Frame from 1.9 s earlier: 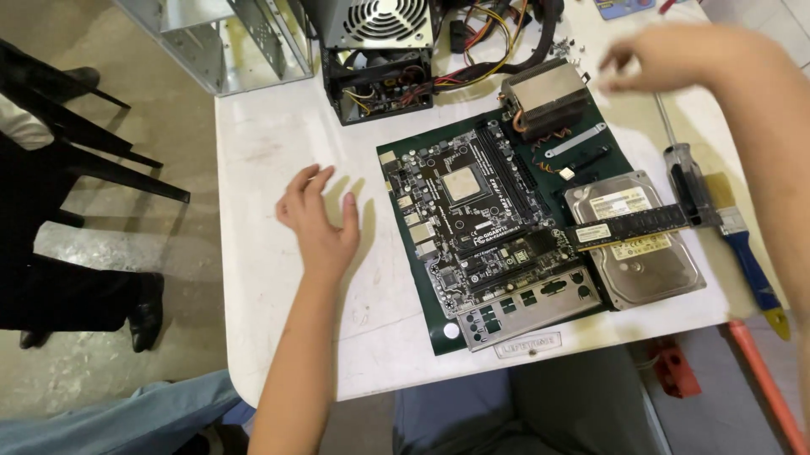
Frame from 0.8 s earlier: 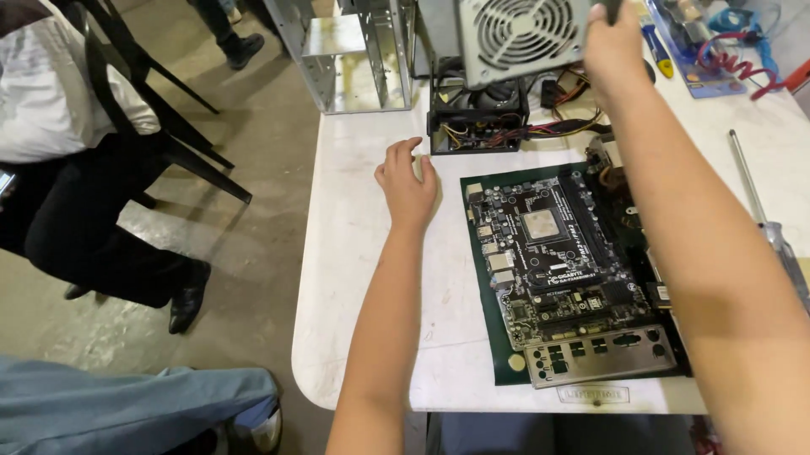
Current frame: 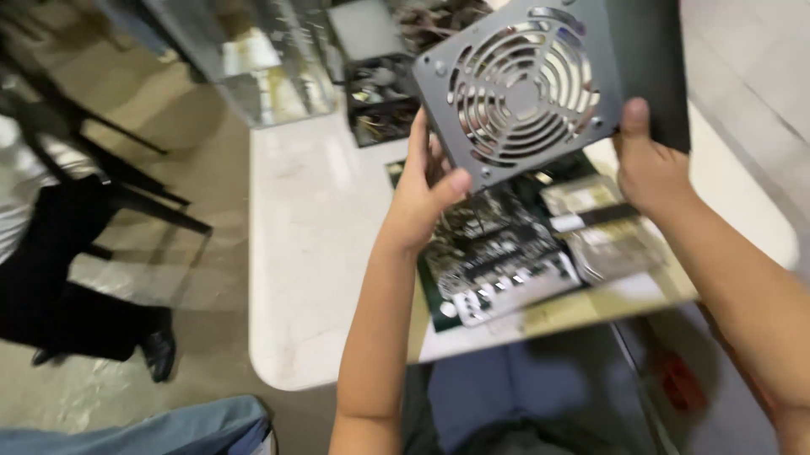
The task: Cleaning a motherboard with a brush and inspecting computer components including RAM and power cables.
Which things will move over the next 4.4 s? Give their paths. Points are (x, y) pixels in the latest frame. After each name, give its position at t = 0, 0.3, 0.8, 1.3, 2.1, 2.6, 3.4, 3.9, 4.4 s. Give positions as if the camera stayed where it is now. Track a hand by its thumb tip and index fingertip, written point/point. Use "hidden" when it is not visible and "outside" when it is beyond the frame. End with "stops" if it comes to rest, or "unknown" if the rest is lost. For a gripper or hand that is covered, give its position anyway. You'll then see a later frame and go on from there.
grey power supply cover with fan grille: (532, 91) (659, 188) (662, 269) (734, 244) (797, 263) (755, 259) (798, 261) (791, 245) (792, 243)
blue and yellow paintbrush: (692, 231) (692, 231) (779, 300) outside outside (796, 335) (763, 336) (776, 379) outside
left hand: (464, 180)/(438, 101) (556, 266)/(538, 198) (605, 339)/(556, 260) (699, 342)/(604, 249) (736, 356)/(647, 258) (707, 345)/(620, 258) (690, 341)/(636, 251) (694, 318)/(637, 235) (701, 320)/(641, 237)
right hand: (631, 104)/(633, 104) (733, 256)/(754, 197) (749, 305)/(790, 294) outside outside outside outside outside outside

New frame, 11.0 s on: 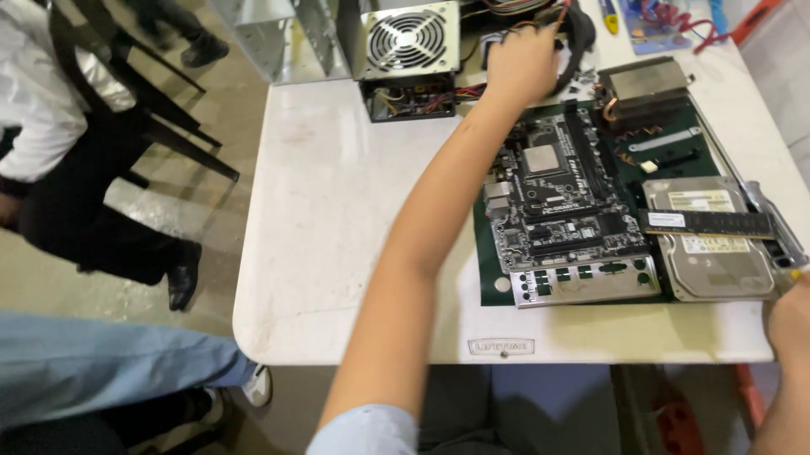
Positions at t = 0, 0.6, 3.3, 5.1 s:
blue and yellow paintbrush: (797, 274) outside (538, 341) (628, 377)
black sleeved 24-pin power cable: (576, 51) (573, 35) (411, 237) (411, 237)
thin yellow and black 4-pin power cable: hidden hidden (392, 238) (451, 285)
left hand: (556, 56)/(548, 42) (581, 42)/(526, 11) (377, 299)/(374, 303) (482, 299)/(484, 296)
right hand: (784, 281)/(792, 284) outside (552, 367)/(556, 313) (656, 389)/(642, 382)

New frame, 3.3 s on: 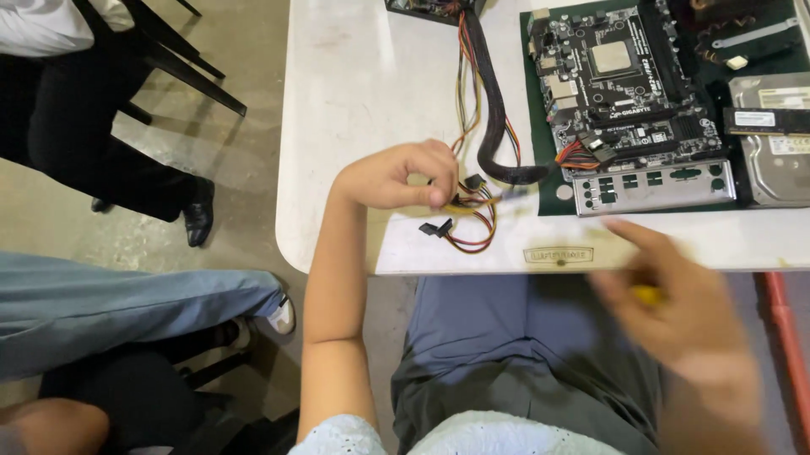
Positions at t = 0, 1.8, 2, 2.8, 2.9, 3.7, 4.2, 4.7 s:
blue and yellow paintbrush: (595, 253) (694, 281) (668, 285) (539, 300) (553, 291) (555, 106) (485, 60) (458, 106)
thin yellow and black 4-pin power cable: (462, 133) (525, 187) (535, 180) (471, 161) (474, 163) (431, 121) (380, 109) (367, 113)
left hand: (447, 197)/(436, 207) (556, 199)/(555, 198) (543, 185)/(556, 190) (458, 155)/(475, 156) (459, 158)/(476, 160) (347, 114)/(361, 124) (261, 98)/(275, 110) (241, 103)/(257, 112)
right hand: (610, 276)/(616, 224) (726, 291)/(709, 286) unknown

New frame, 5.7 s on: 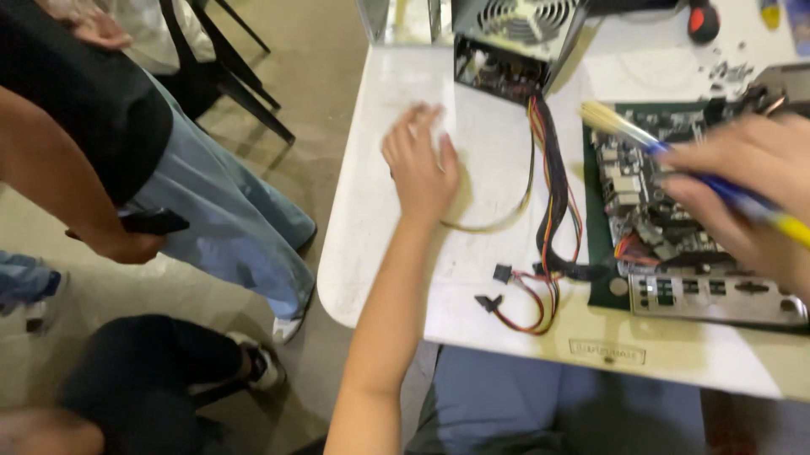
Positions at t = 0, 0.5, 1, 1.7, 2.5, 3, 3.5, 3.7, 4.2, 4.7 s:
blue and yellow paintbrush: (696, 171) (703, 204) (710, 237) (622, 68) (496, 257) (598, 186) (477, 239) (512, 233) (558, 207) (600, 223)
black sleeved 24-pin power cable: (557, 202) (562, 188) (485, 182) (450, 178) (451, 171) (453, 145) (472, 137) (474, 133) (468, 142) (470, 147)
thin yellow and black 4-pin power cable: (481, 227) (478, 254) stops
left hand: (443, 138)/(435, 109) (595, 262)/(609, 252) (434, 150)/(430, 119) (331, 114)/(364, 127) (346, 100)/(374, 114) (359, 106)/(377, 115) (372, 110)/(389, 116) stops

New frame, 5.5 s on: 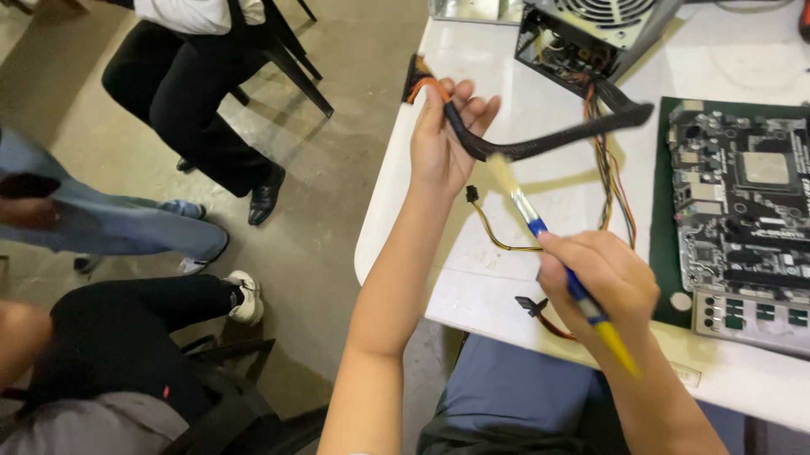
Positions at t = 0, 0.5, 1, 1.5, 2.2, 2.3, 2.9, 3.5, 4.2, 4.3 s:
blue and yellow paintbrush: (557, 259) (584, 246) (614, 212) (619, 232) (573, 210) (584, 220) (574, 215) (685, 214) (655, 266) (658, 252)
black sleeved 24-pin power cable: (532, 147) (563, 186) (546, 197) (542, 211) (530, 198) (528, 193) (526, 195) (557, 212) (563, 189) (550, 200)
left hand: (430, 88)/(450, 91) (482, 109)/(489, 70) (498, 123)/(513, 91) (489, 124)/(536, 119) (451, 119)/(524, 71) (450, 121)/(520, 63) (445, 128)/(512, 66) (504, 128)/(523, 115) (492, 148)/(494, 186) (491, 145)/(495, 183)
right hand: (545, 256)/(542, 244) (580, 243)/(571, 222) (602, 199)/(586, 186) (599, 200)/(586, 199) (576, 207)/(564, 200) (583, 212)/(573, 208) (568, 206)/(559, 216) (662, 206)/(674, 221) (704, 228)/(670, 261) (681, 224)/(664, 253)

